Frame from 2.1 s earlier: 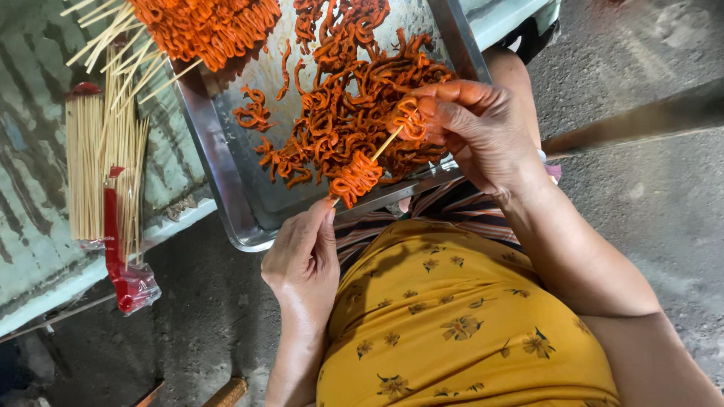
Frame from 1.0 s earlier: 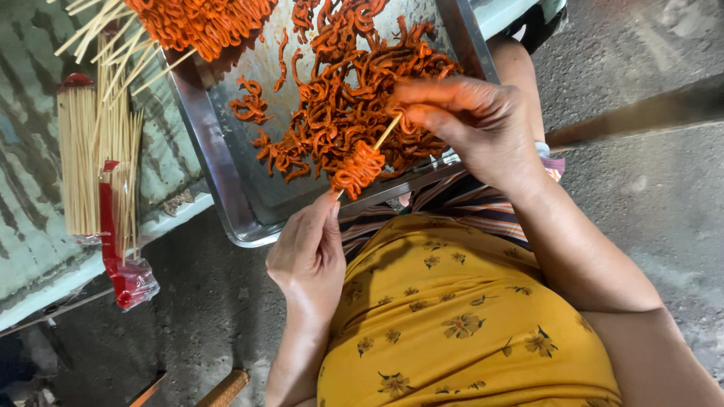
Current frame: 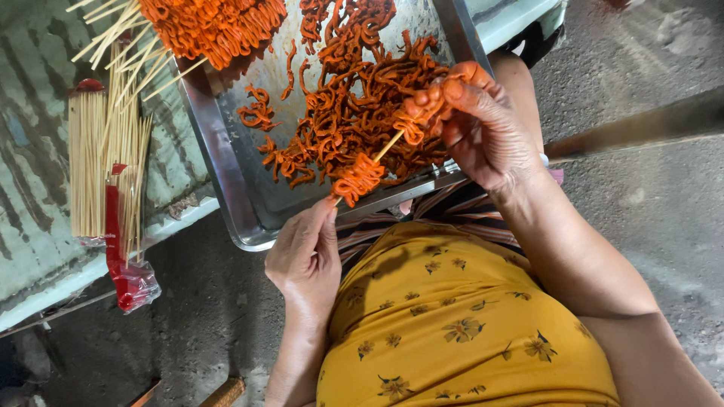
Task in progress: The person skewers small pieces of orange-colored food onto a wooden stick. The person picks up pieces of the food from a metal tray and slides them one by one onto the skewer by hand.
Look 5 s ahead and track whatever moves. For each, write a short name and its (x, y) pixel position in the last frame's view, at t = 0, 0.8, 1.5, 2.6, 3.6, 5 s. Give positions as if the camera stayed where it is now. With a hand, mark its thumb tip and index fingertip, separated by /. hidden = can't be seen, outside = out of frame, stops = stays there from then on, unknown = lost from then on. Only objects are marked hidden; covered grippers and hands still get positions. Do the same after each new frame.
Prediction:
wooden skewer with orange food: (377, 158) (382, 155) (381, 161) (385, 154) (393, 154) (388, 149)
orange food strand: (415, 119) (419, 119) (427, 132) (425, 118) (420, 126) (421, 116)
left hand: (332, 210)/(328, 198) (338, 207)/(333, 198) (324, 208)/(325, 191) (337, 204)/(329, 191) (346, 207)/(342, 192) (344, 200)/(336, 189)
right hand: (454, 89)/(456, 79) (449, 108)/(447, 91) (451, 117)/(447, 103) (449, 101)/(443, 88) (441, 107)/(443, 97) (449, 94)/(447, 79)

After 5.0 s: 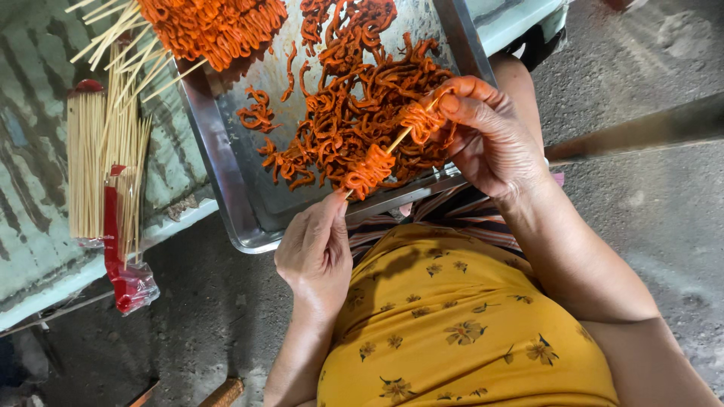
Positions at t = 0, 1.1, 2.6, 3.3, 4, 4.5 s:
right hand: (450, 98)/(447, 82) (463, 111)/(441, 93) (451, 101)/(455, 88) (476, 91)/(462, 79) (453, 103)/(438, 95) (455, 110)/(447, 103)

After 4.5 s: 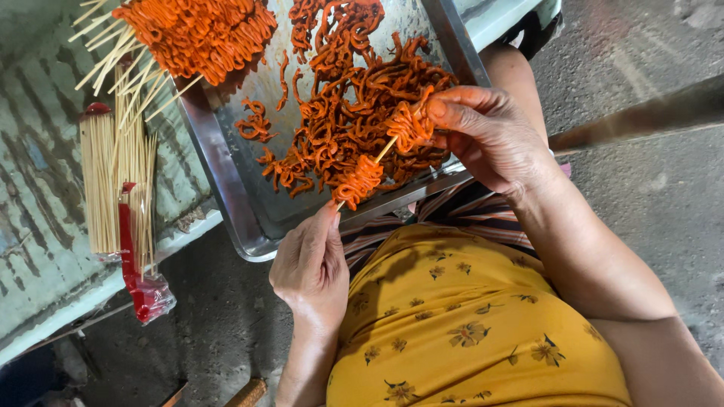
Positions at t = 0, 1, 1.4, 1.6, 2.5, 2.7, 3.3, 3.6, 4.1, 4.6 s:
right hand: (445, 107)/(437, 99) (434, 123)/(429, 115) (434, 127)/(431, 115) (435, 125)/(433, 108) (444, 108)/(440, 97) (447, 102)/(441, 94) (437, 112)/(437, 94) (433, 118)/(434, 103) (448, 100)/(418, 97) (441, 107)/(432, 91)

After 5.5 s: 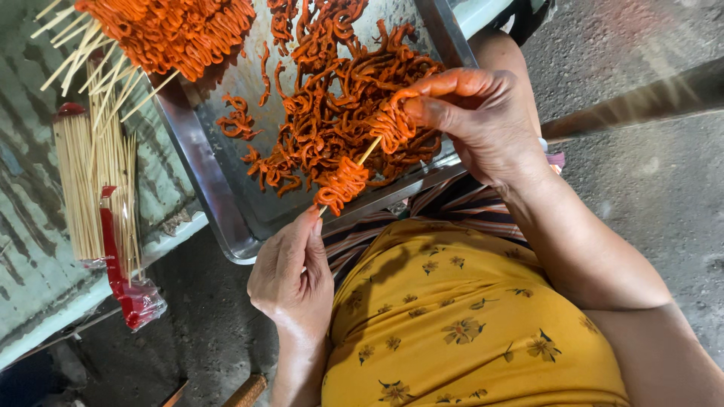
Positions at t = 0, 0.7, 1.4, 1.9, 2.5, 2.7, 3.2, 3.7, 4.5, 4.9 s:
wooden skewer with orange food: (361, 163) (359, 161) (358, 158) (360, 157) (362, 158) (363, 158) (363, 161) (367, 157) (371, 154) (365, 146)
orange food strand: (393, 123) (393, 122) (390, 119) (392, 116) (394, 117) (395, 118) (395, 122) (393, 122) (372, 148) (370, 140)
left hand: (317, 218)/(308, 210) (314, 219)/(307, 211) (318, 215)/(308, 205) (320, 214)/(311, 207) (321, 214)/(313, 206) (322, 218)/(314, 209) (324, 218)/(314, 208) (330, 213)/(321, 204) (334, 217)/(325, 206) (333, 206)/(323, 199)
right hand: (427, 104)/(427, 87) (428, 104)/(426, 85) (429, 104)/(415, 93) (421, 103)/(420, 86) (417, 102)/(419, 87) (418, 101)/(421, 86) (419, 114)/(420, 97) (423, 97)/(385, 90) (381, 139)/(363, 134) (357, 181)/(344, 134)

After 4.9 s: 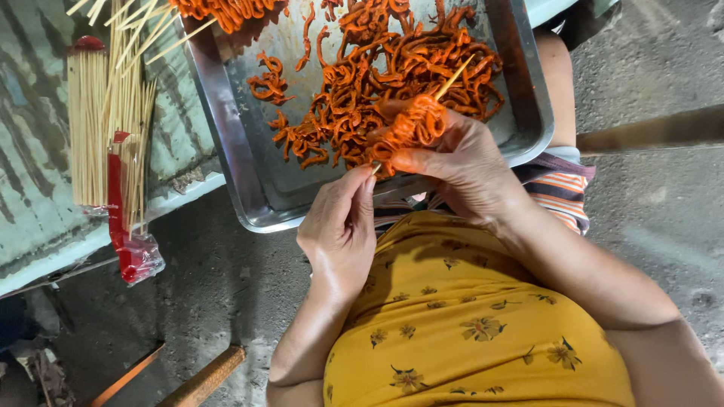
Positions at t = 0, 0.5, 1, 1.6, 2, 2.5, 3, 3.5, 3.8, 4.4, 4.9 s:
wooden skewer with orange food: (416, 121) (427, 111) (429, 110) (426, 110) (425, 116) (421, 121) (421, 123) (422, 124) (421, 121) (357, 90) (395, 102)
orange food strand: (423, 115) (436, 102) (441, 95) (436, 98) (432, 108) (414, 130) (415, 129) (414, 130) (410, 129) (354, 92) (393, 101)
left hand: (371, 178)/(364, 168) (373, 186)/(369, 171) (377, 186)/(369, 175) (375, 184)/(368, 175) (373, 192)/(369, 176) (375, 189)/(367, 176) (376, 191)/(368, 179) (373, 189)/(367, 178) (372, 186)/(367, 173) (340, 165)/(350, 154) (364, 176)/(377, 166)
right hand: (404, 154)/(394, 106) (402, 130)/(401, 93) (395, 159)/(385, 112) (460, 88)/(447, 80) (454, 98)/(444, 89) (434, 121)/(427, 106) (415, 142)/(414, 112) (419, 135)/(416, 108) (423, 128)/(416, 97) (472, 82)/(462, 71) (441, 134)/(429, 96)

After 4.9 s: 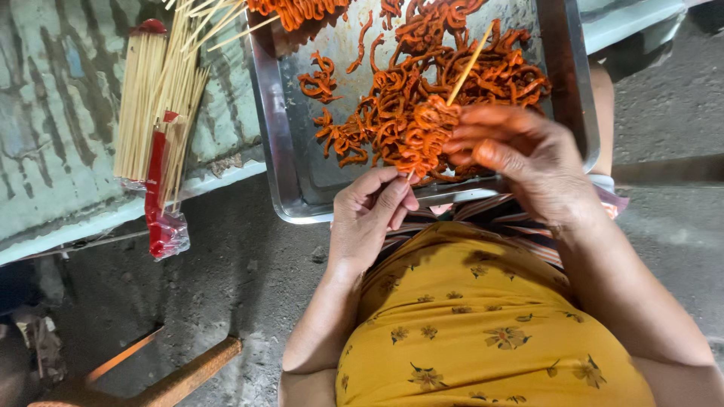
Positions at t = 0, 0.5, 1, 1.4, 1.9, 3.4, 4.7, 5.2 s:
wooden skewer with orange food: (439, 119) (456, 122) (422, 117) (362, 103) (346, 101) (321, 97) stops
orange food strand: (437, 118) (452, 125) (419, 120) (363, 104) (345, 103) (321, 102) (316, 94) (318, 96)
left hand: (400, 184)/(413, 177) (407, 188)/(419, 183) (386, 186)/(396, 173) (336, 164)/(329, 154) (319, 164)/(312, 158) (303, 167)/(300, 162) (305, 161)/(301, 153) (306, 161)/(301, 154)
right hand: (483, 152)/(474, 117) (450, 156)/(448, 122) (534, 111)/(536, 96) (568, 94)/(574, 74) (513, 125)/(519, 109) (458, 129)/(442, 69) (490, 144)/(493, 135) (411, 128)/(415, 115)

